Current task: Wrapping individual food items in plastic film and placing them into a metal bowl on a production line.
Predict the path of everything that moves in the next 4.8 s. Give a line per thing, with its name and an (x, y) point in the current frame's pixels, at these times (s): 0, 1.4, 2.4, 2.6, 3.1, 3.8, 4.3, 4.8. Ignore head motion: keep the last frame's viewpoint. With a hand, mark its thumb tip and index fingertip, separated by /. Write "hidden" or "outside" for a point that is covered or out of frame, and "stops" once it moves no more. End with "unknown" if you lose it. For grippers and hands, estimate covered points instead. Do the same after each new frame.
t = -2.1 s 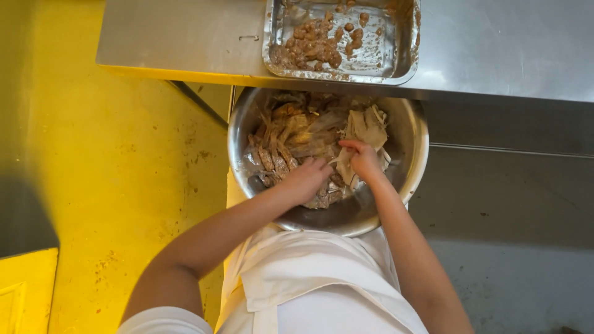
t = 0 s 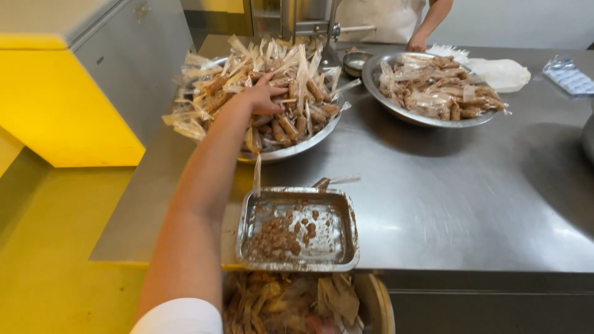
plastic-wrapped brown food stick: hidden outside (357, 332) (310, 328) outside outside outside hidden
beige wiping cloth: (338, 299) (338, 299) (338, 299) (338, 299) (338, 299) (338, 299) (338, 299) outside
left hand: (283, 107)/(283, 91) (274, 297)/(280, 300) (263, 270)/(278, 237) (282, 329)/(284, 306) (291, 322)/(294, 326) outside (340, 326)/(338, 320) outside/(352, 328)

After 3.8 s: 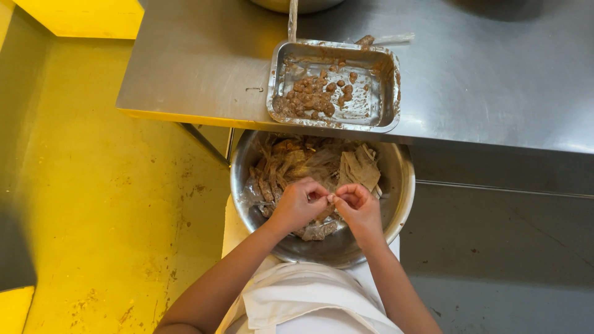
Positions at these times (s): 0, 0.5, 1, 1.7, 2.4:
plastic-wrapped brown food stick: (330, 203) (372, 207) hidden hidden hidden
beige wiping cloth: (358, 170) (358, 170) (360, 219) (373, 213) (359, 203)
left hand: (328, 202)/(328, 197) (370, 187)/(369, 182) (381, 206)/(378, 193) (389, 190)/(390, 186) (336, 74)/(328, 28)
right hand: (333, 200)/(337, 192) (376, 194)/(370, 198) (382, 205)/(377, 205) (387, 216)/(379, 218) (327, 162)/(325, 150)

